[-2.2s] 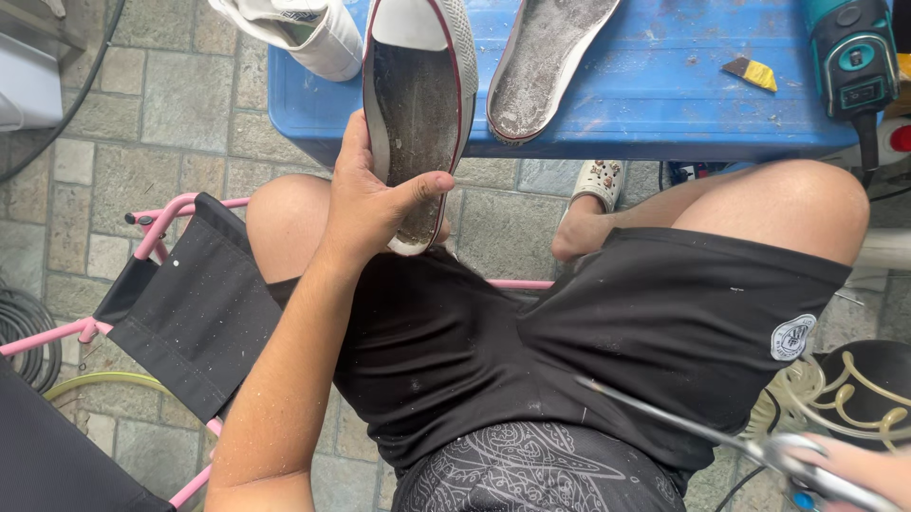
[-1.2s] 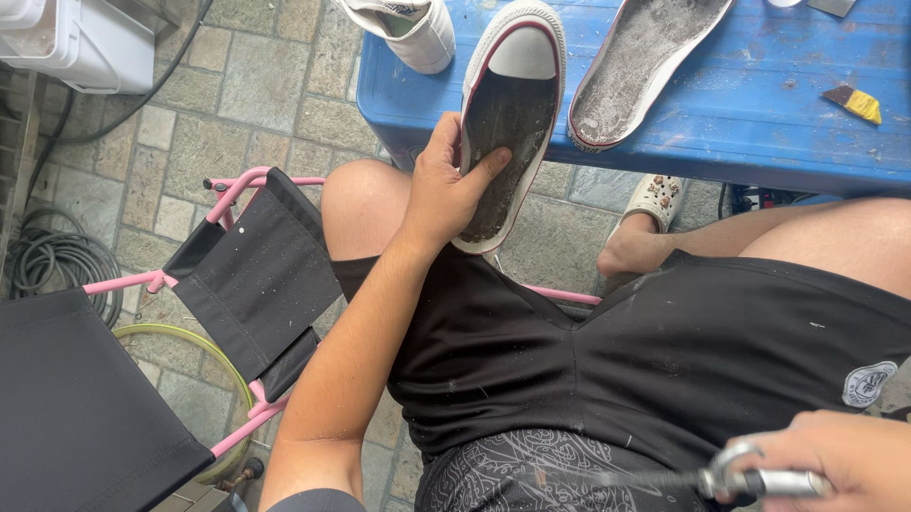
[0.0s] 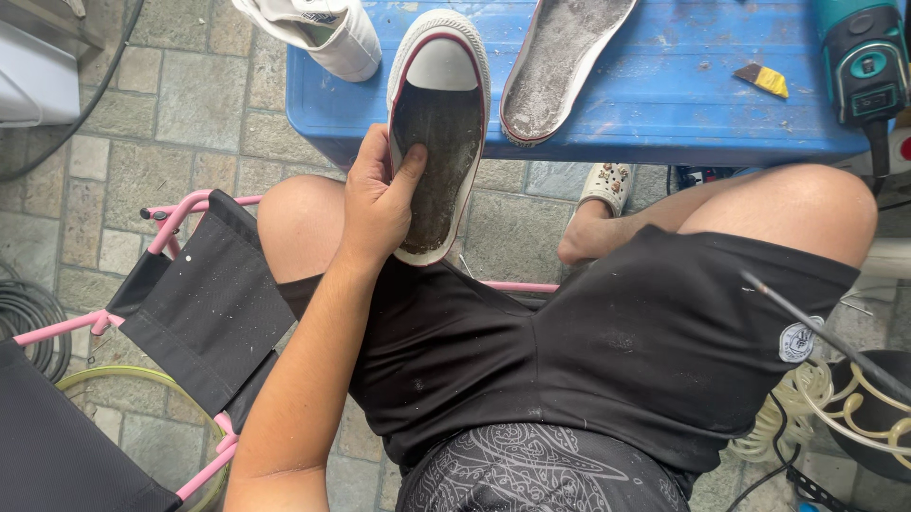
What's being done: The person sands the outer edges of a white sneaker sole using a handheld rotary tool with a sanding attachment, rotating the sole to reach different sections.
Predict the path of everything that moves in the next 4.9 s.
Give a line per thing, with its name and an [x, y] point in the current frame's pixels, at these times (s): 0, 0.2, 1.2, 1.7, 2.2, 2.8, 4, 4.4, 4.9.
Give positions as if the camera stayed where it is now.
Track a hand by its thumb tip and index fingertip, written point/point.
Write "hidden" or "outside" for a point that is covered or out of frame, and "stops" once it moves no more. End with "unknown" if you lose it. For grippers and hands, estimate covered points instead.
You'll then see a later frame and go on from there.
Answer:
white sneaker sole with red trim: [437, 137] [436, 144] [521, 239] [571, 306] [522, 240] [545, 237] [455, 174] [456, 164] [469, 78]
teal Makita rotary tool: [860, 54] [860, 54] [860, 54] [860, 54] [860, 54] [860, 54] [860, 54] [871, 115] [660, 339]
metal air blow gun with long nozzle: [854, 356] [831, 454] [787, 422] hidden hidden hidden hidden hidden hidden
left hand: [430, 130]/[430, 112] [434, 131]/[434, 108] [536, 243]/[552, 215] [570, 277]/[573, 269] [504, 240]/[506, 212] [458, 188]/[478, 176] [418, 40]/[492, 63] [456, 26]/[494, 49] [488, 28]/outside
right hand: [827, 471]/[790, 426] [818, 485]/[785, 435] [745, 441]/[757, 436] [809, 309]/[813, 291] [571, 237]/[628, 161] [591, 190]/[616, 122] [754, 7]/outside [780, 113]/[793, 110] [694, 248]/[612, 280]

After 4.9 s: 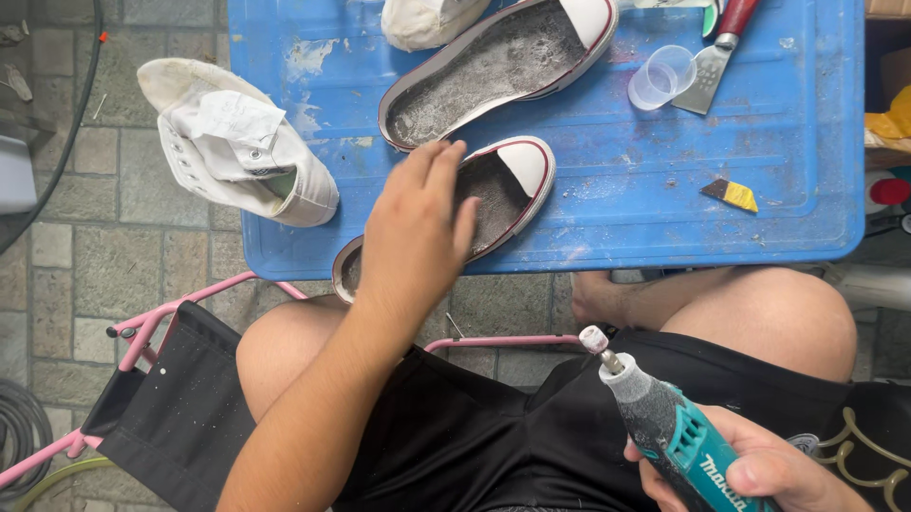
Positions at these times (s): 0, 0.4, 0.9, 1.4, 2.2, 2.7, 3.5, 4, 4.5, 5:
white sneaker sole with red trim: [458, 213] [450, 229] [450, 229] [450, 229] [450, 229] [455, 216] [516, 379] [470, 309] stops
teal Makita rotary tool: [683, 448] [668, 448] [657, 444] [776, 251] [711, 239] [690, 282] [679, 329] [629, 373] [579, 349] [579, 328]
left hand: [478, 194]/[469, 138] [568, 370]/[592, 332] [576, 340]/[549, 342] [650, 421]/[639, 362] [672, 401]/[636, 364] [445, 216]/[422, 169] [465, 341]/[538, 305] [478, 282]/[491, 248] [479, 271]/[482, 246] [494, 282]/[475, 237]
right hand: [739, 464]/[639, 449] [734, 471]/[631, 463] [695, 453]/[591, 436] [771, 270]/[654, 213] [698, 275]/[652, 245] [678, 308]/[660, 263] [666, 342]/[627, 288] [616, 394]/[595, 328] [574, 371]/[563, 312] [562, 345]/[549, 285]

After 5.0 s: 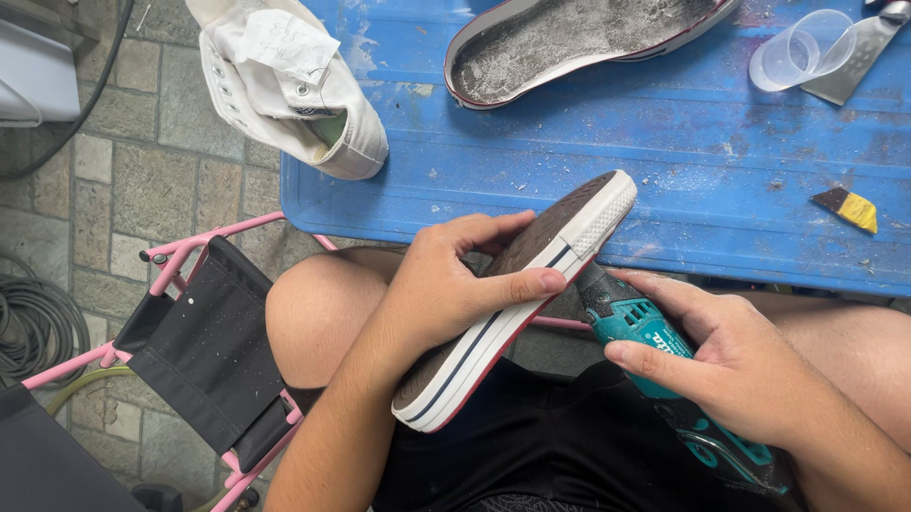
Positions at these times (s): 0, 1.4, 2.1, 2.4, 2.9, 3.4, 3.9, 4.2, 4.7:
white sneaker sole with red trim: [512, 300] [501, 285] [499, 280] stops
teal Makita rotary tool: [662, 363] [639, 337] [618, 354] [618, 354] [650, 342] [635, 351] [648, 338] [613, 359] [615, 348]
left hand: [556, 281]/[535, 216] [537, 265]/[523, 204] [534, 258]/[525, 202] [533, 257]/[523, 203] [540, 264]/[523, 201] [537, 259]/[523, 202] [536, 260]/[522, 201] [535, 255]/[522, 201] [531, 250]/[521, 201]
right hand: [616, 355]/[608, 280] [590, 329]/[597, 258] [572, 345]/[578, 272] [570, 342]/[578, 270] [599, 333]/[607, 261] [581, 340]/[588, 266] [595, 323]/[607, 254] [572, 353]/[572, 282] [571, 344]/[577, 272]

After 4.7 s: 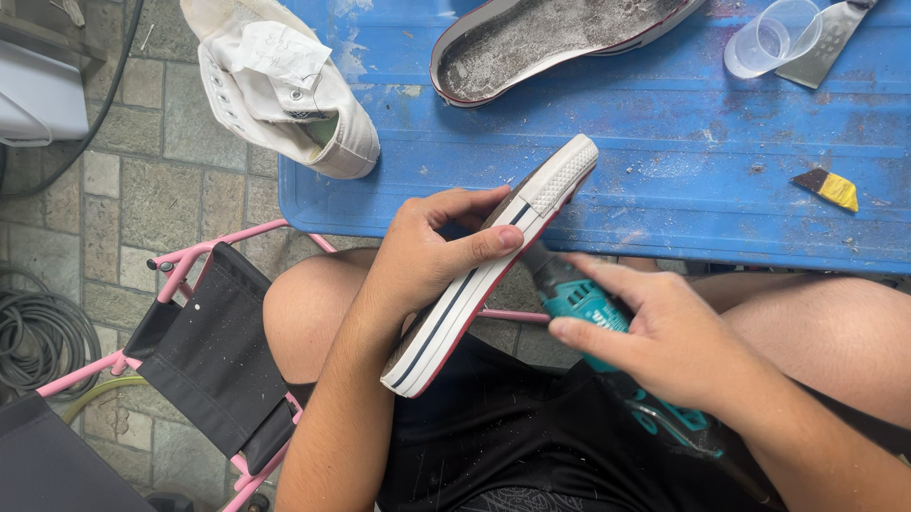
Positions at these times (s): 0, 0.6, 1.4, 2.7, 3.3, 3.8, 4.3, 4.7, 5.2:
teal Makita rotary tool: [605, 334] [597, 352] [637, 317] [622, 337] [627, 328] [602, 351] [610, 332] [598, 347] [610, 327]
right hand: [561, 332]/[567, 263] [555, 343]/[558, 276] [585, 311]/[594, 241] [579, 326]/[582, 257] [573, 323]/[581, 251] [563, 338]/[565, 265] [563, 329]/[566, 258] [558, 331]/[565, 260] [558, 325]/[567, 251]

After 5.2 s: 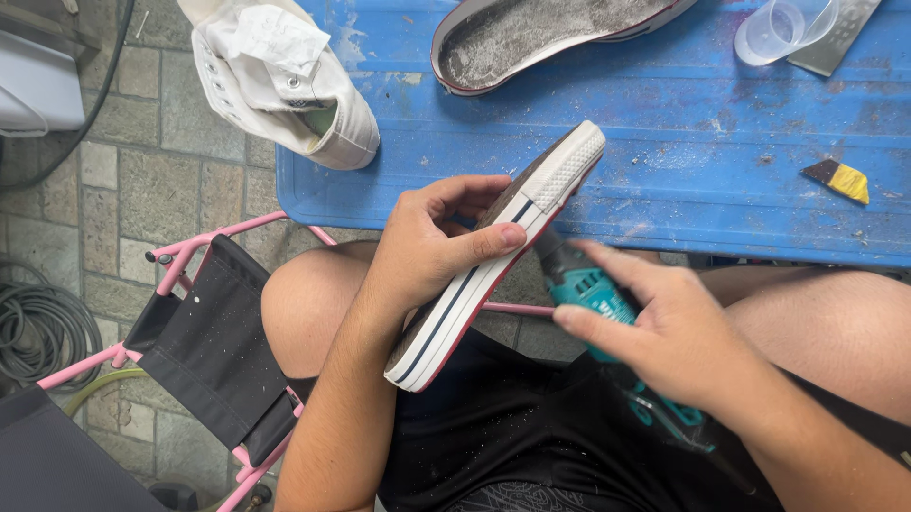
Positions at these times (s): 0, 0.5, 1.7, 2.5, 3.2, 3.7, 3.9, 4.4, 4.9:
white sneaker sole with red trim: [494, 256] [496, 257] [564, 360] [527, 241] [532, 238] [531, 236] [532, 236] [532, 236] [531, 229]
teal Makita rotary tool: [612, 324] [617, 322] [715, 408] [664, 343] [655, 334] [640, 341] [641, 339] [632, 349] [624, 358]
left hand: [519, 238]/[508, 187] [517, 239]/[509, 187] [583, 325]/[615, 307] [564, 220]/[562, 173] [576, 222]/[564, 177] [575, 221]/[564, 177] [574, 220]/[564, 176] [575, 219]/[565, 172] [564, 214]/[562, 161]
right hand: [559, 322]/[568, 246] [559, 320]/[569, 244] [675, 445]/[649, 344] [612, 336]/[612, 286] [590, 299]/[590, 273] [570, 309]/[567, 268] [574, 307]/[572, 269] [565, 319]/[559, 280] [557, 325]/[557, 287]

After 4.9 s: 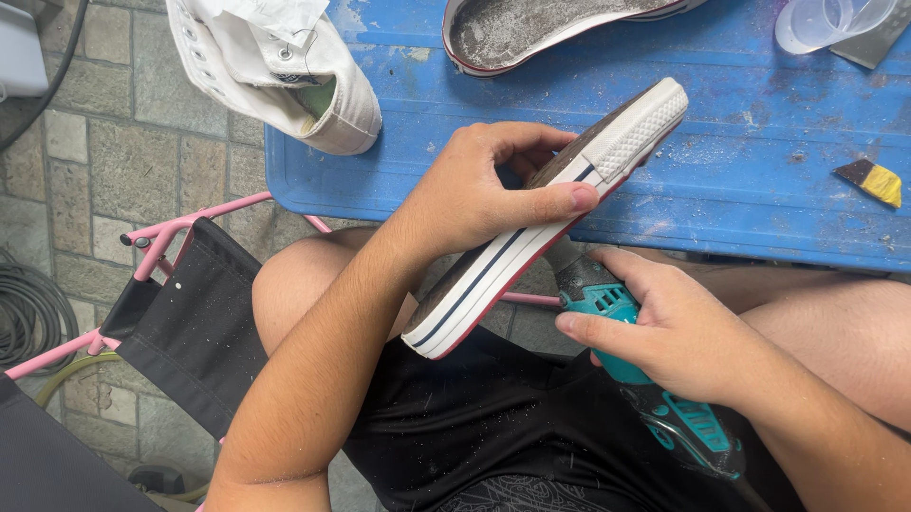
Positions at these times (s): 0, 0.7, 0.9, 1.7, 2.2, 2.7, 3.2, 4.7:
teal Makita rotary tool: [633, 356] [639, 343] [621, 359] [625, 365] [654, 337] [656, 345] [635, 358] [635, 351]
left hand: [583, 205]/[578, 147] [573, 189]/[579, 141] [570, 189]/[578, 139] [576, 206]/[584, 145] [577, 220]/[579, 146] [580, 224]/[581, 142] [580, 226]/[579, 147] [577, 214]/[577, 143]
right hand: [566, 321]/[564, 280] [569, 316]/[565, 266] [556, 333]/[556, 293] [558, 330]/[559, 293] [580, 312]/[582, 251] [584, 314]/[585, 266] [562, 331]/[560, 287] [563, 321]/[564, 275]

